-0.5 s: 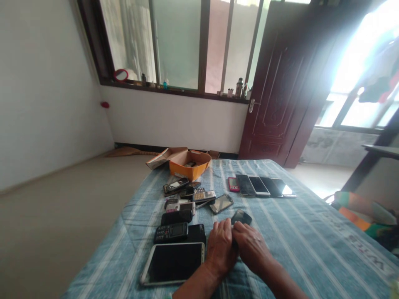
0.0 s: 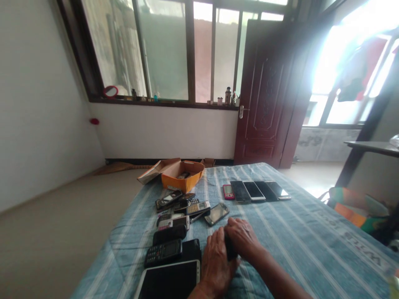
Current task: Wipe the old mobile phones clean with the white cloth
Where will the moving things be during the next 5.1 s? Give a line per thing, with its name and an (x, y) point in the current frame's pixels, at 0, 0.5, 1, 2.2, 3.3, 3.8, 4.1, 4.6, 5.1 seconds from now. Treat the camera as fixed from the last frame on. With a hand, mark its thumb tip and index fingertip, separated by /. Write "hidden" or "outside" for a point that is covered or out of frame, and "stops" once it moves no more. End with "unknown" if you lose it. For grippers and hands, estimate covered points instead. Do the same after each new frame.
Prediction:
black smartphone: (231, 244) (233, 239) (236, 227) (235, 233) (235, 234) (236, 233) (234, 234) (233, 241) (235, 237)
white cloth: hidden hidden hidden hidden (228, 237) (229, 235) (235, 233) (244, 230) (235, 237)
left hand: (231, 259)/(224, 229) (231, 260)/(227, 232) (227, 253)/(221, 226) (220, 248)/(225, 227) (217, 253)/(223, 234) (221, 254)/(226, 233) (220, 258)/(226, 232) (223, 262)/(228, 233) (226, 259)/(226, 231)
right hand: (229, 232)/(229, 238) (244, 222)/(239, 227) (223, 239)/(221, 244) (219, 246)/(218, 243) (221, 254)/(217, 244) (226, 251)/(217, 241) (236, 248)/(230, 247) (252, 238)/(246, 241) (240, 251)/(232, 253)

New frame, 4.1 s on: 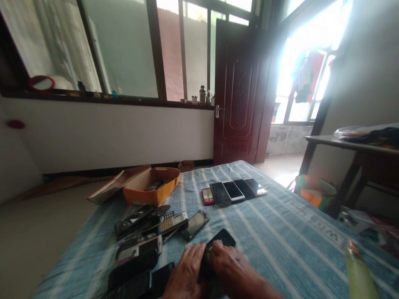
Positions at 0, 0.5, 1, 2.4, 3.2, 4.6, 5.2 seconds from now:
black smartphone: (216, 247) (216, 255) (217, 250) (216, 258) (217, 257) (221, 251) (221, 248)
white cloth: (217, 245) (226, 240) (217, 250) hidden (230, 243) hidden hidden
left hand: (201, 280)/(208, 246) (206, 285)/(210, 247) (209, 281)/(208, 245) (211, 286)/(206, 239) (211, 287)/(207, 244) (207, 280)/(207, 244) (213, 283)/(208, 244)
right hand: (219, 263)/(213, 264) (235, 247)/(229, 252) (223, 267)/(215, 270) (229, 234)/(225, 238) (237, 246)/(231, 250) (218, 288)/(194, 262) (208, 273)/(197, 266)

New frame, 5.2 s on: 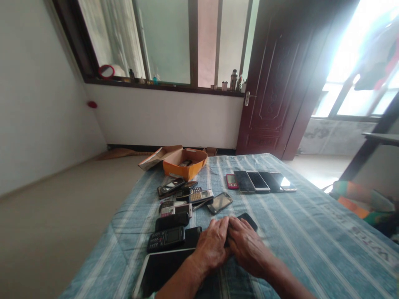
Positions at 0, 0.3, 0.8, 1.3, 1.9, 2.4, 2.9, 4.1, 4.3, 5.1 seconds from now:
black smartphone: (242, 224) (234, 233) (234, 232) (238, 229) (237, 231) (240, 229) (243, 226) (245, 223) stops
white cloth: hidden (240, 217) (237, 221) (234, 225) (244, 223) (239, 229) (233, 229) hidden hidden hidden
right hand: (229, 240)/(219, 232) (240, 224)/(235, 218) (231, 234)/(222, 226) (239, 239)/(230, 229) (245, 240)/(239, 227) (242, 250)/(233, 236) (237, 253)/(225, 234) (231, 240)/(222, 227) stops

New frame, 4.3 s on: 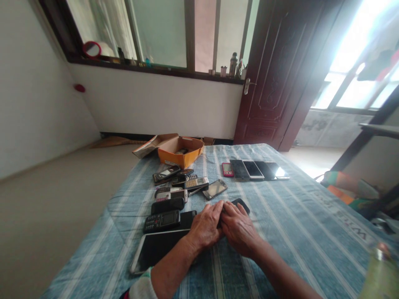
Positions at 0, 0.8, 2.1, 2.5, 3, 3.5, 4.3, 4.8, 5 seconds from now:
black smartphone: (238, 207) (238, 206) (233, 206) (231, 206) (233, 206) (233, 207) (222, 216) (227, 216) (226, 216)
left hand: (224, 229)/(223, 202) (224, 228)/(224, 201) (222, 230)/(225, 213) (221, 231)/(224, 216) (220, 230)/(220, 201) (219, 229)/(216, 201) (218, 227)/(214, 199) (217, 227)/(214, 197) (217, 226)/(214, 195)
right hand: (222, 225)/(214, 211) (221, 223)/(214, 210) (224, 220)/(218, 222) (227, 217)/(223, 222) (220, 222)/(213, 220) (220, 219)/(215, 216) (214, 216)/(213, 209) (217, 211)/(216, 208) (217, 212)/(216, 208)

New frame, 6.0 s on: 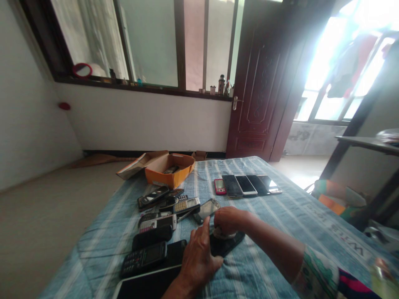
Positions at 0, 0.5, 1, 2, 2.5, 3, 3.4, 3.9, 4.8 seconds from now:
white cloth: (221, 233) (232, 225) (225, 231) (238, 225) (243, 231) (246, 231) (241, 232) (244, 241) (220, 245)
left hand: (212, 260)/(212, 219) (213, 259)/(211, 224) (211, 258)/(215, 231) (213, 257)/(215, 235) (215, 258)/(216, 243) (215, 259)/(216, 246) (215, 259)/(215, 247) (216, 259)/(215, 247) (215, 254)/(213, 251)
right hand: (221, 232)/(218, 232) (235, 224)/(231, 223) (218, 233)/(213, 231) (239, 223)/(239, 226) (247, 229)/(247, 232) (251, 228)/(248, 232) (242, 226)/(240, 228) (249, 235)/(247, 239) (228, 257)/(224, 263)

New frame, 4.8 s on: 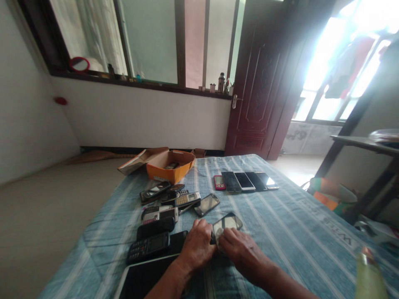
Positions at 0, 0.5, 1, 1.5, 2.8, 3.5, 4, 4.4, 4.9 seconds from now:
black smartphone: (225, 226) (223, 224) (221, 227) (223, 228) (223, 230) (228, 227) (221, 234) (229, 226) (226, 230)
white cloth: (219, 235) (220, 235) (233, 228) (232, 227) (217, 234) (222, 224) (225, 220) (220, 221) (238, 217)
left hand: (215, 243)/(213, 241) (215, 240)/(212, 239) (219, 243)/(213, 237) (215, 246)/(215, 238) (217, 248)/(216, 231) stops
right hand: (226, 246)/(223, 251) (224, 239)/(223, 242) (238, 224)/(238, 232) (240, 228)/(235, 232) (219, 235)/(215, 236) (220, 246)/(205, 239) (232, 222)/(223, 225) (220, 239)/(209, 239) (245, 219)/(237, 221)

